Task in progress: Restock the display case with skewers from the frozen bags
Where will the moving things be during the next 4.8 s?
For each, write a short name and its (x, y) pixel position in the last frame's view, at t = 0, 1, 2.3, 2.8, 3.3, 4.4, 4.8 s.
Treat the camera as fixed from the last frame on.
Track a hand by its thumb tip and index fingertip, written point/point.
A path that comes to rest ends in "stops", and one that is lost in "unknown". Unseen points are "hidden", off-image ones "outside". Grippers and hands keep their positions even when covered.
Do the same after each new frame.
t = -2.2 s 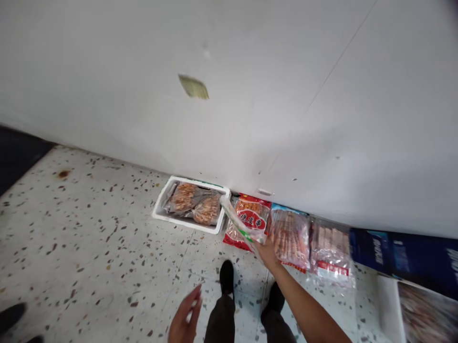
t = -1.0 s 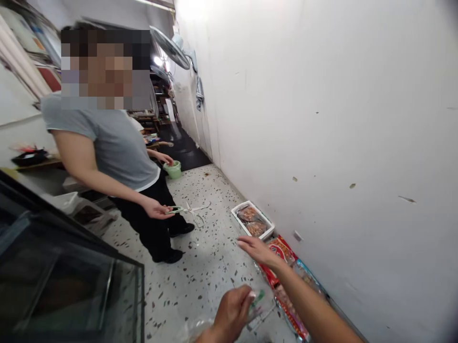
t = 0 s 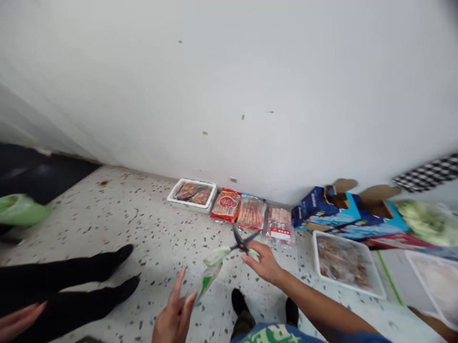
clear plastic skewer bag with green label: (210, 272) outside hidden hidden hidden hidden hidden

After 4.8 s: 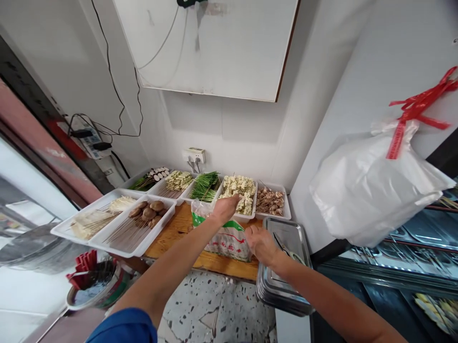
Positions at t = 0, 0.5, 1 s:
left hand: (240, 199)/(237, 201) (242, 199)/(240, 203) (234, 229)/(227, 243)
right hand: (251, 236)/(246, 238) (243, 222)/(241, 227) (235, 226)/(244, 228)

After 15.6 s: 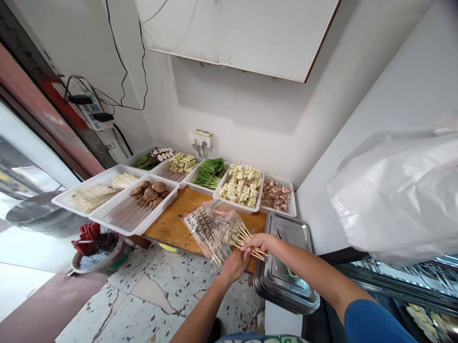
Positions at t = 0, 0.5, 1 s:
left hand: (247, 248)/(246, 255) (220, 234)/(219, 245) (232, 208)/(231, 208)
right hand: (241, 249)/(246, 248) (249, 241)/(253, 241) (258, 247)/(258, 247)

